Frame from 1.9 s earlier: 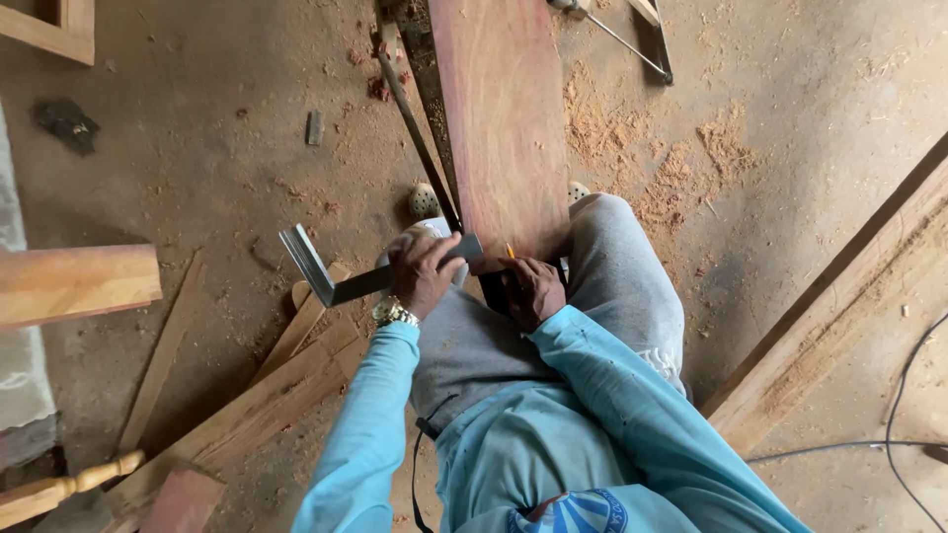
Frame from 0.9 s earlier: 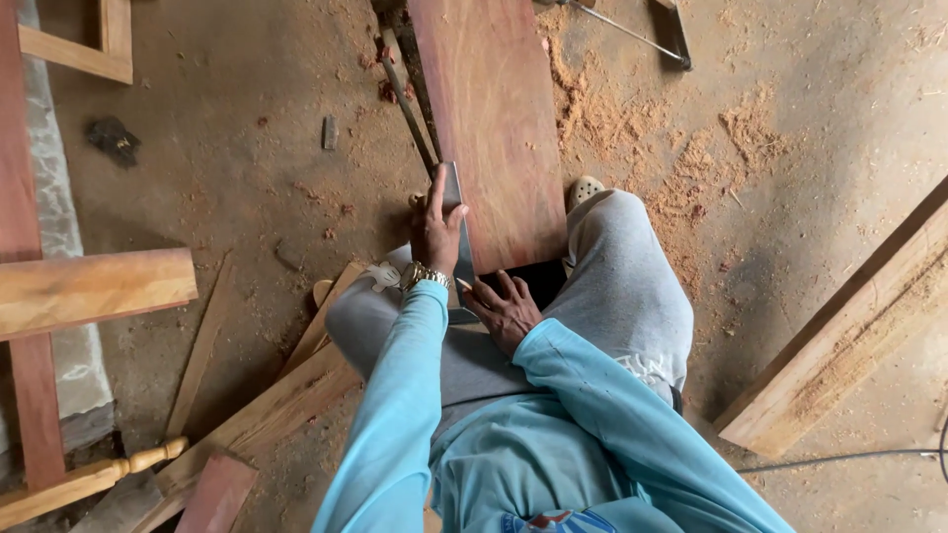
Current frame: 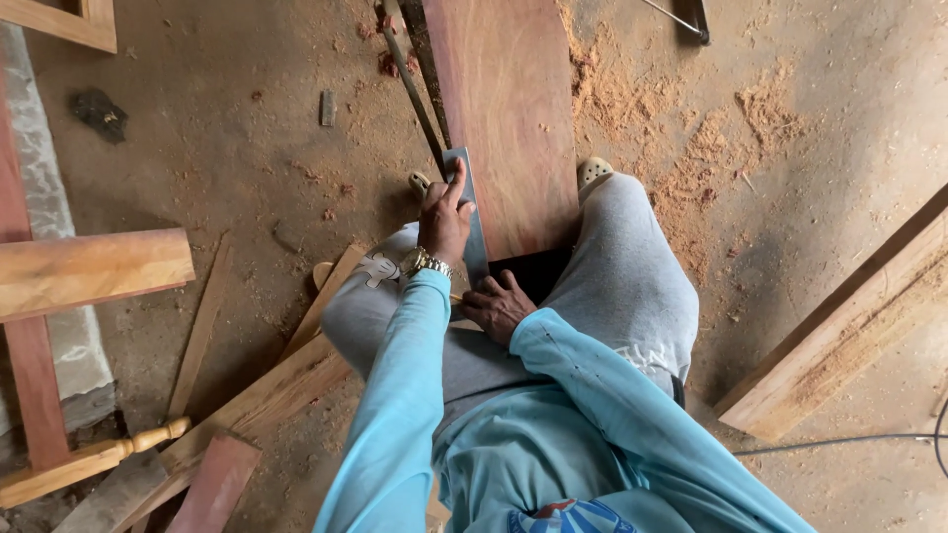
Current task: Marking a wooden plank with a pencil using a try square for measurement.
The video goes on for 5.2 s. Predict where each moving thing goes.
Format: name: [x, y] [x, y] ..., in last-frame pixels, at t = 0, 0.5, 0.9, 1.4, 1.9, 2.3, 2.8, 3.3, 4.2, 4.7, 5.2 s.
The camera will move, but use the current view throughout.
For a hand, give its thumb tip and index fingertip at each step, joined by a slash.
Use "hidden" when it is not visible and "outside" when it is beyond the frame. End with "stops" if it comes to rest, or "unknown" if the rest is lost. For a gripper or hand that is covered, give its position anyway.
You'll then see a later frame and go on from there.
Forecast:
left hand: [471, 207]/[458, 157] [472, 210]/[461, 160] [473, 210]/[460, 161] [474, 213]/[460, 160] [474, 223]/[461, 158] [476, 227]/[462, 159] [475, 229]/[460, 159] [476, 229]/[460, 159] [475, 228]/[460, 160] [475, 229]/[459, 160] [476, 241]/[460, 165]

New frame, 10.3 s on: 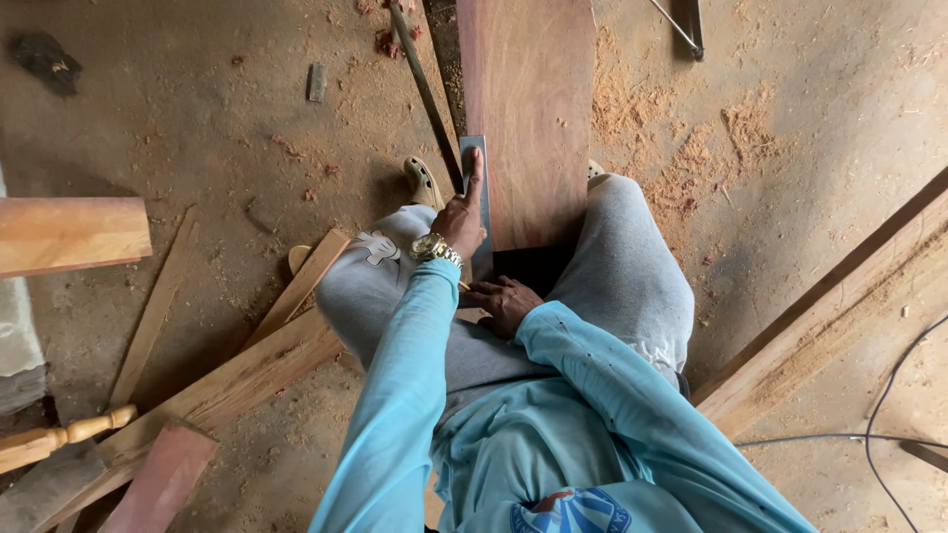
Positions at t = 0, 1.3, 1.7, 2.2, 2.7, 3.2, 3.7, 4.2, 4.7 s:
yellow pencil: [467, 287] [477, 279] [497, 261] [499, 259] [498, 254] [494, 232] [493, 193] [494, 214] [492, 178]
left hand: [479, 223]/[471, 151] [476, 220]/[473, 150] [476, 222]/[470, 150] [476, 220]/[473, 150] [475, 220]/[471, 151] [474, 212]/[473, 151] [475, 217]/[475, 151] [466, 208]/[474, 152] [471, 221]/[473, 151]
right hand: [483, 315]/[462, 297] [485, 308]/[474, 295] [497, 276]/[507, 262] [495, 273]/[504, 255] [493, 263]/[501, 252] [495, 239]/[500, 232] [489, 198]/[497, 184] [490, 217]/[497, 207] [487, 187]/[494, 179]

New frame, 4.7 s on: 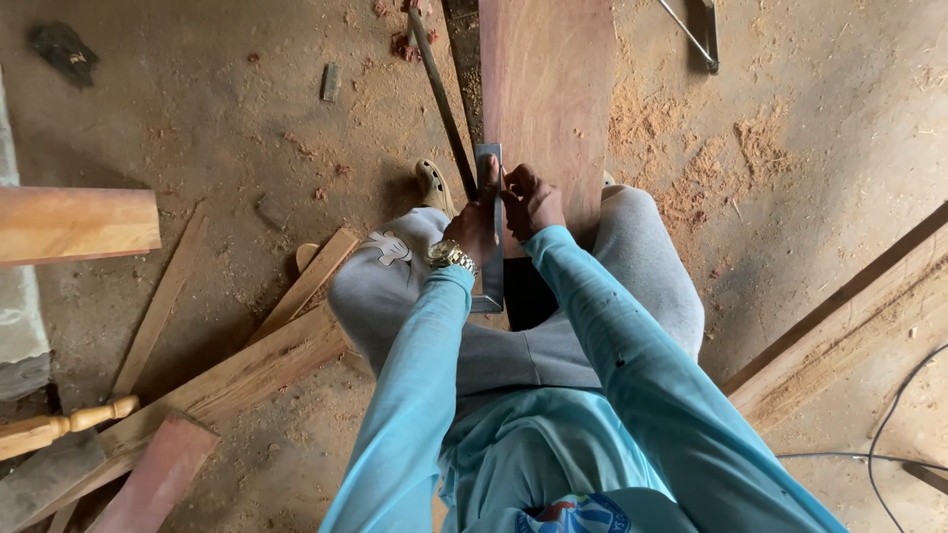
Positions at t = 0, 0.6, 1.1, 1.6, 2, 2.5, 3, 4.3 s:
metal try square: [492, 240] [494, 245] [493, 240] [492, 240] [493, 240] [492, 241] [496, 240] [439, 190]
yellow pencil: [508, 184] [511, 290] [512, 267] [511, 266] [511, 240] [508, 180] [526, 247] [521, 258]
left hand: [485, 226]/[491, 156] [486, 224]/[490, 158] [486, 227]/[489, 159] [487, 225]/[491, 158] [490, 222]/[491, 156] [490, 227]/[490, 157] [495, 234]/[489, 157] [467, 180]/[453, 144]
right hand: [502, 192]/[510, 185] [507, 290]/[513, 286] [514, 273]/[523, 266] [514, 274]/[521, 271] [510, 250]/[514, 247] [504, 185]/[506, 188] [534, 260]/[536, 263] [540, 262]/[536, 254]

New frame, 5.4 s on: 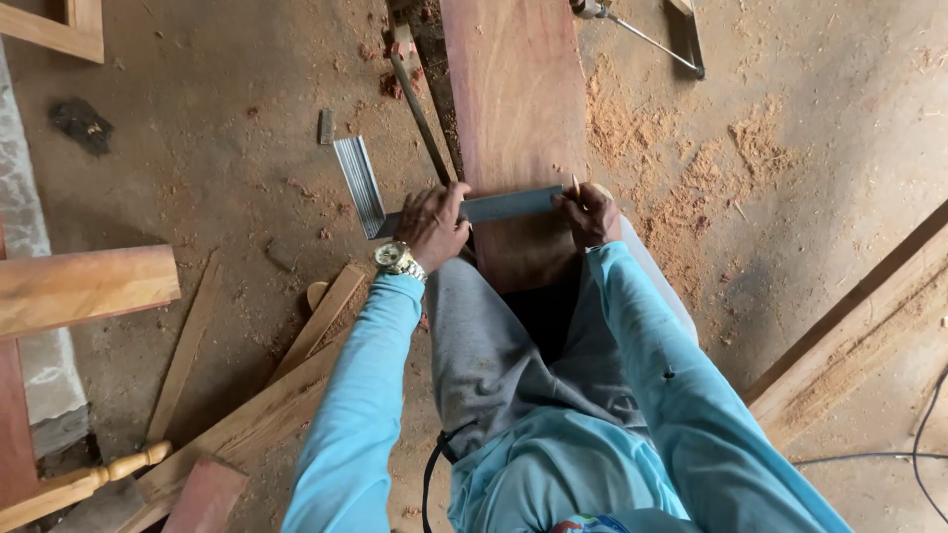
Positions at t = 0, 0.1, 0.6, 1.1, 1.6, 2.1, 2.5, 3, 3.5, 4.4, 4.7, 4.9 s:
yellow pencil: [576, 188] [576, 185] [581, 196] [577, 258] [566, 259] [568, 266] [571, 255] [579, 261] [579, 252] [564, 225] stops
left hand: [459, 216]/[466, 190] [459, 216]/[458, 188] [458, 217]/[457, 190] [458, 213]/[457, 193] [460, 216]/[457, 193] [458, 214]/[456, 196] [458, 217]/[456, 195] [456, 217]/[455, 195] stops
right hand: [558, 199]/[564, 196] [557, 197]/[565, 194] [562, 207]/[571, 205] [573, 261]/[573, 254] [570, 269]/[571, 255] [567, 273]/[572, 266] [577, 270]/[576, 258] [573, 268]/[574, 253] [565, 242]/[575, 243] [559, 231]/[560, 217] stops

